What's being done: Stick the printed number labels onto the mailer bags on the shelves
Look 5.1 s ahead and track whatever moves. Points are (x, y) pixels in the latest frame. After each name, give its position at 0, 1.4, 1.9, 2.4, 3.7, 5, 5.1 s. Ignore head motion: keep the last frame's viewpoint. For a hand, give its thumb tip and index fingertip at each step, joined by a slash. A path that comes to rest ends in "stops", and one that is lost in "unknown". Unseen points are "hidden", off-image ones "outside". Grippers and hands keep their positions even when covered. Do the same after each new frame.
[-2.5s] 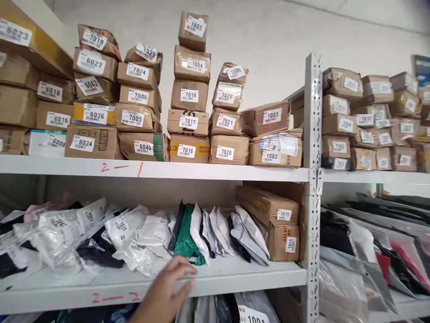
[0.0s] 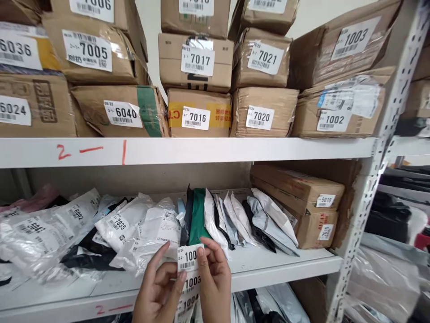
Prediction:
strip of printed number labels: (189, 287) hidden hidden (173, 261) (198, 274) (171, 287) (168, 286)
light blue mailer bag: (181, 218) (181, 218) (181, 218) (181, 218) (185, 237) (182, 229) (181, 229)
number label 1001: (190, 257) hidden hidden hidden hidden (163, 223) (162, 220)
number label 1003: (191, 284) hidden hidden hidden (203, 251) hidden hidden

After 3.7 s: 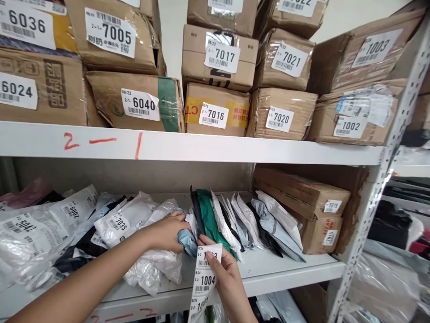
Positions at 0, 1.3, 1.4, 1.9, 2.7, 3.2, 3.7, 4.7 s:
strip of printed number labels: (205, 281) (174, 295) (170, 294) (170, 292) (176, 275) (178, 277) (182, 290) (208, 297)
translucent white mailer bag (1001): (167, 229) (165, 228) (165, 228) (154, 225) (171, 215) stops
light blue mailer bag: (187, 240) (184, 232) (184, 232) (175, 230) (183, 221) (181, 217) (180, 239) (182, 248)
dark navy mailer bag: (197, 214) (197, 214) (197, 214) (197, 214) (197, 214) (197, 214) (197, 214) (195, 201)
green mailer bag: (211, 223) (211, 223) (211, 223) (211, 223) (211, 223) (211, 223) (211, 223) (208, 211)
number label 1001: hidden (166, 225) (165, 222) (153, 234) hidden hidden hidden hidden
number label 1003: (209, 257) hidden hidden hidden (187, 243) (185, 236) (184, 245) (183, 253)
left hand: (180, 252)/(187, 241) (152, 240)/(169, 214) (168, 231)/(172, 212) (164, 231)/(156, 213) (192, 235)/(184, 244) (189, 234)/(180, 243) (182, 240)/(184, 239) (189, 220)/(194, 214)
right hand: (208, 251)/(202, 240) (179, 270)/(176, 268) (175, 270)/(172, 268) (169, 278)/(168, 272) (186, 239)/(182, 244) (190, 234)/(186, 250) (188, 251)/(179, 275) (199, 248)/(195, 249)

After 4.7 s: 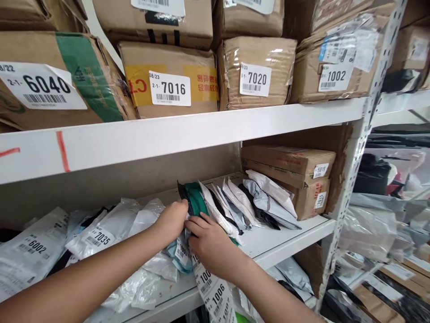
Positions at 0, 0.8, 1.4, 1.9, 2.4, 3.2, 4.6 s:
strip of printed number labels: (214, 292) (215, 294) (176, 279) (188, 273) (187, 278) (195, 285) (200, 306)
small white printed mailer bag: (184, 220) (183, 227) (185, 216) (182, 216) (179, 214) (180, 215) (186, 237)
dark navy mailer bag: (184, 197) (190, 210) (190, 210) (190, 210) (190, 210) (190, 210) (192, 216)
green mailer bag: (199, 205) (212, 222) stops
number label 1006: (219, 296) hidden hidden (194, 298) (195, 298) (195, 297) hidden
left hand: (182, 218)/(186, 210) (173, 248)/(188, 230) (171, 246)/(178, 255) (175, 231)/(183, 233) (186, 233)/(179, 239) (181, 230)/(183, 234) (192, 223)/(185, 226)
right hand: (196, 245)/(193, 246) (203, 298)/(206, 295) (182, 264)/(183, 262) (193, 240)/(189, 244) unknown

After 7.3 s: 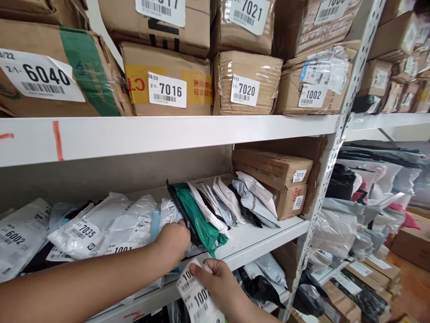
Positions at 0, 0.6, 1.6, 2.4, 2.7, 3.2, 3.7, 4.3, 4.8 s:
strip of printed number labels: (198, 298) (199, 278) (191, 284) (193, 287) (195, 286) (187, 289) (185, 288) (185, 287) (206, 265)
dark navy mailer bag: (181, 215) (179, 216) (172, 207) (171, 207) (170, 205) (172, 209) (171, 206) (169, 203) (172, 208)
green mailer bag: (200, 221) (200, 221) (200, 221) (200, 221) (200, 221) (200, 221) (196, 215) (196, 218) (191, 204)
number label 1006: (187, 276) (203, 243) (183, 238) (185, 231) (184, 231) (184, 231) hidden hidden hidden
left hand: (184, 251)/(185, 239) (177, 241)/(179, 244) (189, 228)/(183, 234) (185, 224)/(185, 221) (183, 225)/(184, 220) (181, 226)/(187, 220) (186, 226)/(185, 228) (185, 226)/(186, 220) (197, 239)/(203, 222)
right hand: (190, 259)/(201, 278) (204, 243)/(196, 246) (185, 231)/(189, 246) (186, 236)/(191, 246) (188, 248)/(203, 258) (184, 260)/(196, 263) (182, 260)/(193, 265) (189, 262)/(196, 274) (204, 243)/(214, 246)

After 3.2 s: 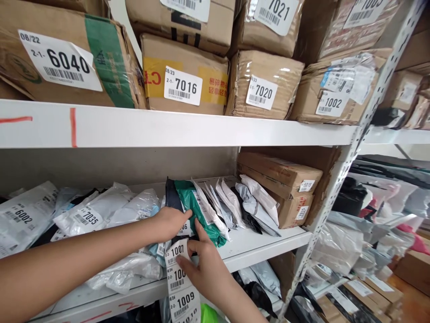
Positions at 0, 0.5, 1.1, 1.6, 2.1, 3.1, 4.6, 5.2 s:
strip of printed number labels: (181, 285) (179, 284) (180, 283) (202, 264) (215, 247) (215, 243) (201, 264) (206, 258)
green mailer bag: (200, 214) (198, 213) (197, 216) (193, 203) (201, 207) (199, 210) (185, 206) (189, 228)
slim white mailer bag: (210, 209) (210, 209) (210, 209) (208, 203) (215, 201) (214, 203) (207, 214) (207, 219)
left hand: (181, 223)/(187, 218) (185, 223)/(184, 225) (185, 223)/(186, 217) (196, 237)/(202, 221) (202, 248)/(210, 224) (180, 242)/(204, 225) (197, 224)/(201, 220) (192, 222)/(201, 217)
right hand: (181, 256)/(193, 261) (179, 257)/(189, 263) (186, 259)/(191, 272) (202, 242)/(212, 246) (218, 243)/(224, 245) (220, 242)/(222, 245) (203, 234)/(205, 247) unknown

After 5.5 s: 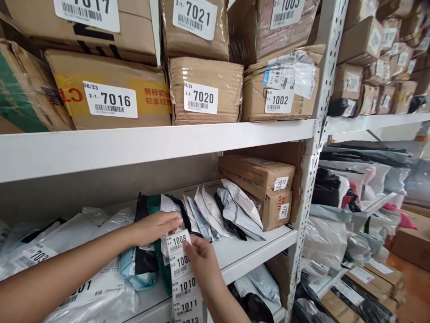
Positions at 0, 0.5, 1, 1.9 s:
strip of printed number labels: (183, 280) (181, 279) (193, 297) (211, 292)
slim white mailer bag: (172, 217) (171, 215) (180, 238) (182, 241)
left hand: (182, 225)/(178, 236) (183, 234)/(175, 240) (183, 236)/(178, 234) (188, 231)/(194, 230)
right hand: (186, 238)/(182, 245) (182, 234)/(190, 253) (189, 256)/(205, 276) (204, 271)/(215, 273)

